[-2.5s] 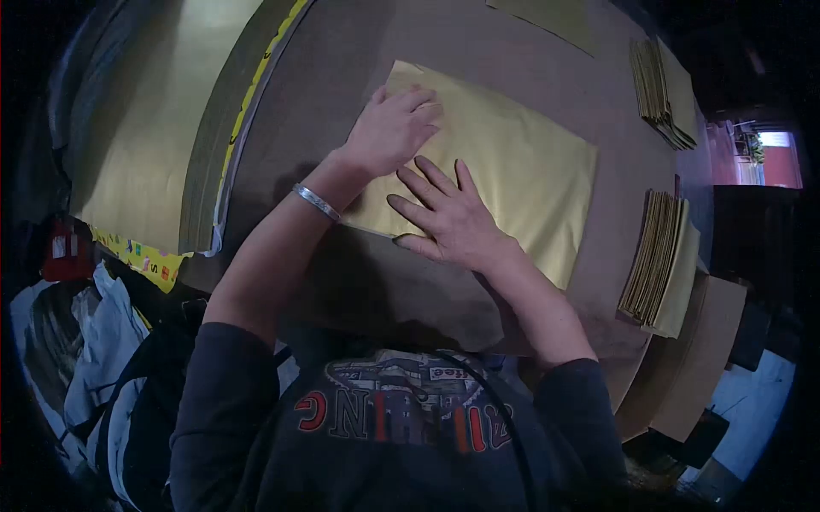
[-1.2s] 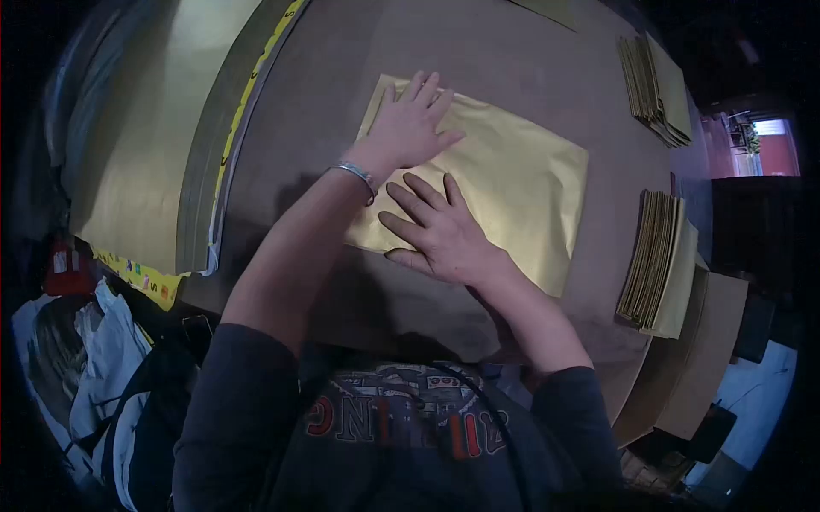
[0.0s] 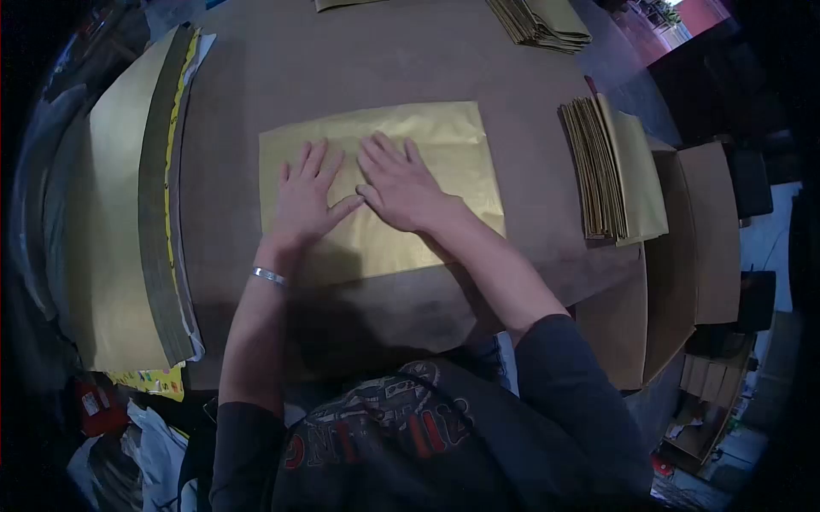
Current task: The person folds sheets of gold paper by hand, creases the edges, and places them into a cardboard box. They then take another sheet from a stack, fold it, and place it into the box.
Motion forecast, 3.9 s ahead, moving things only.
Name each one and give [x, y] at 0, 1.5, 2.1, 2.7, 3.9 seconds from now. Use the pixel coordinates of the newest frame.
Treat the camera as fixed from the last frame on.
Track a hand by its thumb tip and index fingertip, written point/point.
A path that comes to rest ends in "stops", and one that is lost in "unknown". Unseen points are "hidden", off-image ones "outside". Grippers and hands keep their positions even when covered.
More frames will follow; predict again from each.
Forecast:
folded gold paper sheet: [382, 192] [378, 192] [366, 196] [363, 199] [332, 205]
right hand: [362, 190]/[364, 151] [304, 157]/[306, 122] [451, 125]/[461, 98] [411, 157]/[422, 121] [382, 269]/[365, 247]

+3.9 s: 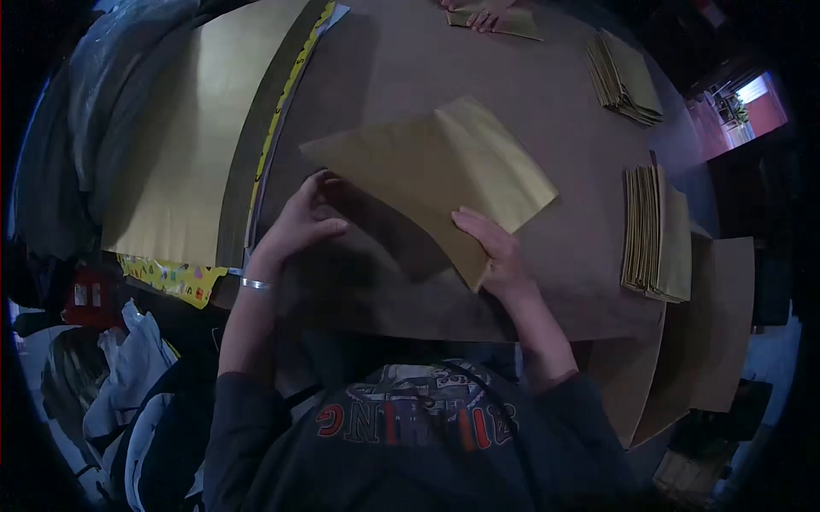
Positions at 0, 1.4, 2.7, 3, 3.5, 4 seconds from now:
folded gold paper sheet: [442, 177] [459, 229] [470, 219] [472, 218] [474, 216] [465, 218]
left hand: [341, 221]/[346, 175] [383, 258]/[372, 256] [419, 174]/[413, 163] [423, 168]/[422, 156] [429, 163]/[421, 155] [420, 166]/[416, 153]
right hand: [463, 244]/[458, 219] [527, 290]/[533, 288] [534, 259]/[539, 270] [534, 260]/[539, 270] [535, 260]/[542, 266] [475, 213]/[490, 177]

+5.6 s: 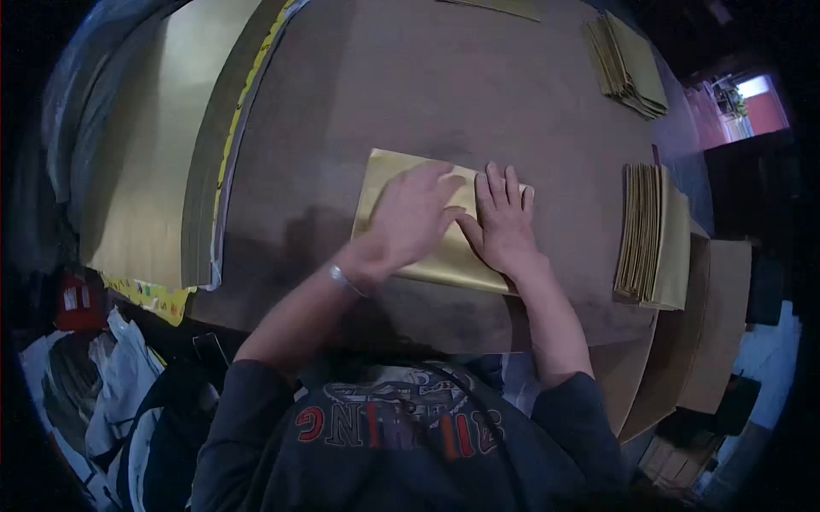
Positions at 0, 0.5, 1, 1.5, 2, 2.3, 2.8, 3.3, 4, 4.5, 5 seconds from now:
left hand: [455, 210]/[453, 177] [417, 200]/[401, 154] [385, 188]/[378, 154] [353, 257]/[355, 222] [395, 231]/[396, 212] [428, 217]/[428, 165] [428, 291]/[436, 237] [493, 336]/[519, 283] [423, 309]/[396, 247] [378, 288]/[375, 248] [377, 206]/[374, 159]
right hand: [462, 214]/[483, 174] [463, 214]/[484, 173] [434, 205]/[437, 163] [435, 204]/[438, 162] [435, 204]/[438, 164] [435, 206]/[437, 162] [440, 207]/[441, 165] [438, 207]/[439, 165] [440, 206]/[440, 164] [370, 229]/[378, 187] [491, 215]/[510, 181]

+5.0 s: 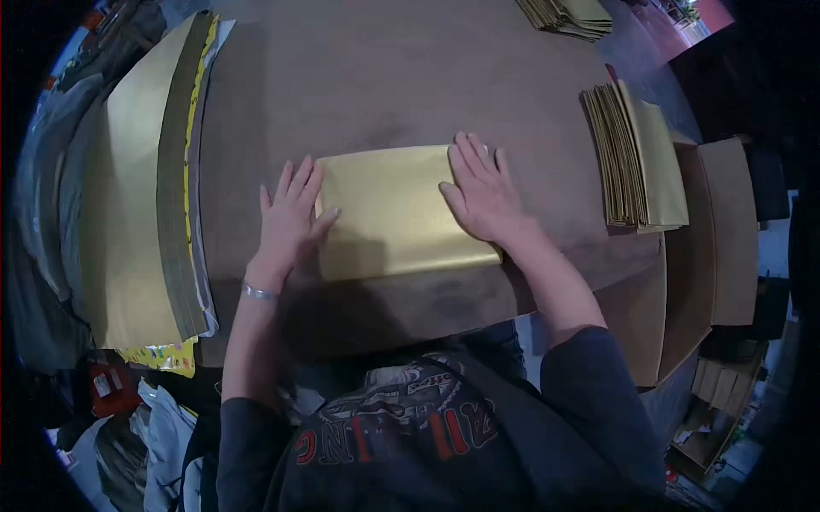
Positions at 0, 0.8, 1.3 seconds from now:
left hand: [333, 212]/[316, 168] [323, 204]/[317, 167] [306, 178]/[304, 155]
right hand: [447, 185]/[457, 145] [425, 246]/[431, 203] [491, 272]/[489, 237]

